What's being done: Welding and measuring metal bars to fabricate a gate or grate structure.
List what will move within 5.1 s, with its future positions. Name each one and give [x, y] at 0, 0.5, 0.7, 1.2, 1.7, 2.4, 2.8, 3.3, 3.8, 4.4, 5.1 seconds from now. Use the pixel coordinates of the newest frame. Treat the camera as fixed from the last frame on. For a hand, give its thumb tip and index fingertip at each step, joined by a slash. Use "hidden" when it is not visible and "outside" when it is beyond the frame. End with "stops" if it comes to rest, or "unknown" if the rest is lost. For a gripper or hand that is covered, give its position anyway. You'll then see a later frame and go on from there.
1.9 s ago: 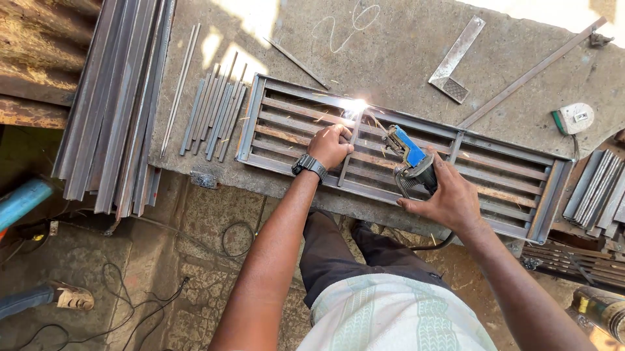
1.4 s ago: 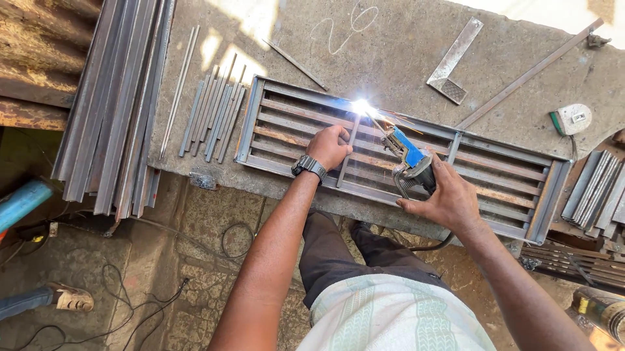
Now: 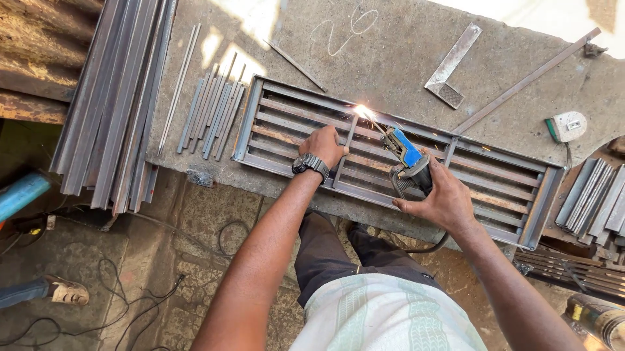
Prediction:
blue and black welding electrode holder: [411, 164] [441, 170] [439, 200] [418, 201] [416, 202] [418, 196] [414, 199] [416, 197] [416, 196] [418, 194] [423, 200]
left hand: [347, 151]/[335, 141] [348, 152]/[332, 141] [347, 150]/[331, 139] [352, 144]/[338, 135] [347, 141]/[339, 133] [346, 141]/[339, 133] [346, 142]/[338, 133] [341, 141]/[336, 133] [346, 142]/[338, 132] [345, 140]/[338, 133] [349, 137]/[340, 128]
right hand: [395, 205]/[427, 154] [416, 213]/[442, 175] [431, 238]/[442, 206] [420, 239]/[422, 207] [419, 237]/[423, 208] [423, 230]/[427, 190] [419, 235]/[425, 197] [421, 230]/[422, 201] [423, 229]/[423, 195] [425, 222]/[421, 203] [428, 218]/[420, 200]

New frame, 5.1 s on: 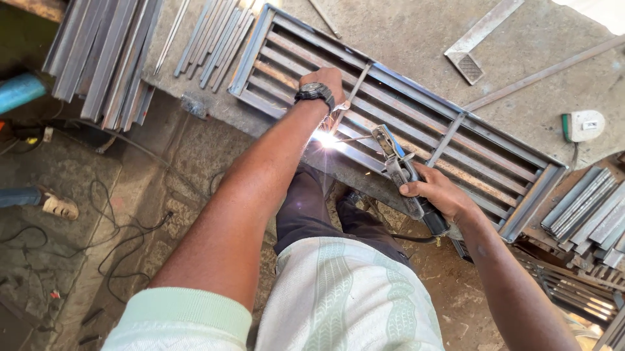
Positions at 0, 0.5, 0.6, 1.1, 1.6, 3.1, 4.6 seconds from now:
blue and black welding electrode holder: [404, 174] [582, 293] outside outside outside outside outside
rectangular steel frame with two crossbars: [393, 121] [393, 121] [393, 121] [393, 121] [393, 121] [412, 92] [400, 142]
left hand: [341, 97]/[333, 87] [347, 113]/[328, 103] [346, 112]/[326, 104] [346, 112]/[328, 106] [375, 170]/[369, 155] [481, 139]/[507, 113] [317, 67]/[325, 55]
right hand: [404, 190]/[403, 174] [564, 289]/[558, 279] [612, 313]/[611, 313] outside outside [502, 203]/[520, 194] [473, 242]/[484, 229]

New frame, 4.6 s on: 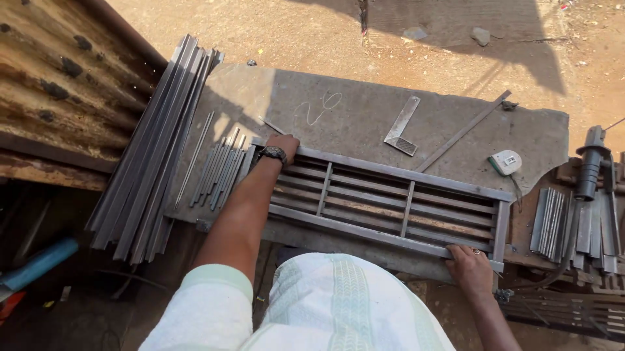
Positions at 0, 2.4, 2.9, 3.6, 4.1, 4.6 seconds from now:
bundle of long flat steel bars: hidden outside outside outside [362, 211] [349, 225]
right hand: [448, 263]/[450, 248] [610, 300]/outside outside [564, 332]/[560, 348] [458, 302]/[474, 300] [436, 266]/[447, 245]

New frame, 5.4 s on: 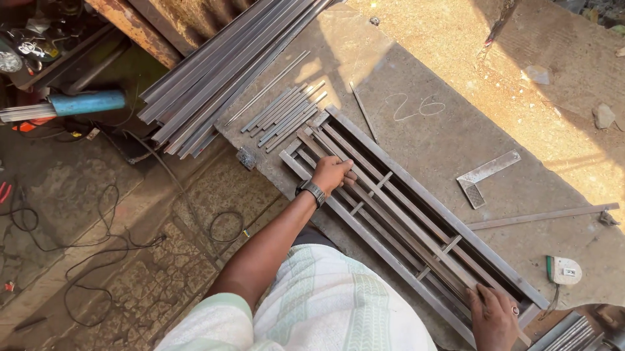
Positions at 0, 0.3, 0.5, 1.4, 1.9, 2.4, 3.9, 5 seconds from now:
bundle of long flat steel bars: [402, 222] [410, 232] [400, 226] [392, 222] [410, 232] [408, 232] [390, 226] [375, 212]
left hand: [351, 160]/[350, 170] [347, 155]/[338, 163] [313, 136]/[306, 128] [307, 124]/[304, 116] [318, 128]/[315, 126] [316, 128]/[311, 126] [290, 128]/[293, 127] [277, 119]/[276, 114]
right hand: [470, 290]/[480, 286] [468, 282]/[480, 280] [476, 294]/[493, 294] [509, 323]/[516, 324] [521, 330]/[528, 331] [522, 325]/[527, 325] [493, 329]/[508, 334] [482, 326]/[486, 332]

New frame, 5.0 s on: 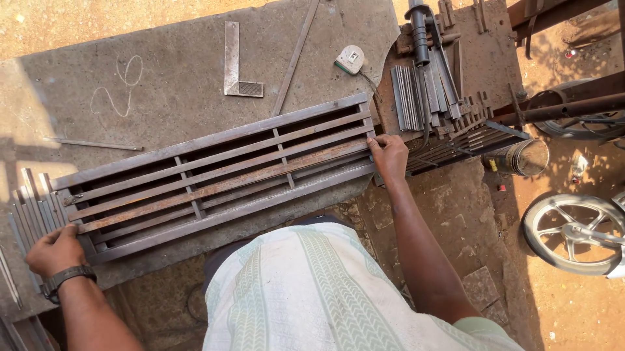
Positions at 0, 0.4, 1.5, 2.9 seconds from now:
left hand: [72, 230]/[65, 229] [82, 239]/[72, 233] [87, 235]/[77, 228] [96, 242]/[89, 247]
right hand: [369, 139]/[376, 137] [373, 131]/[376, 138] [381, 136]/[382, 130] [382, 137]/[385, 129]

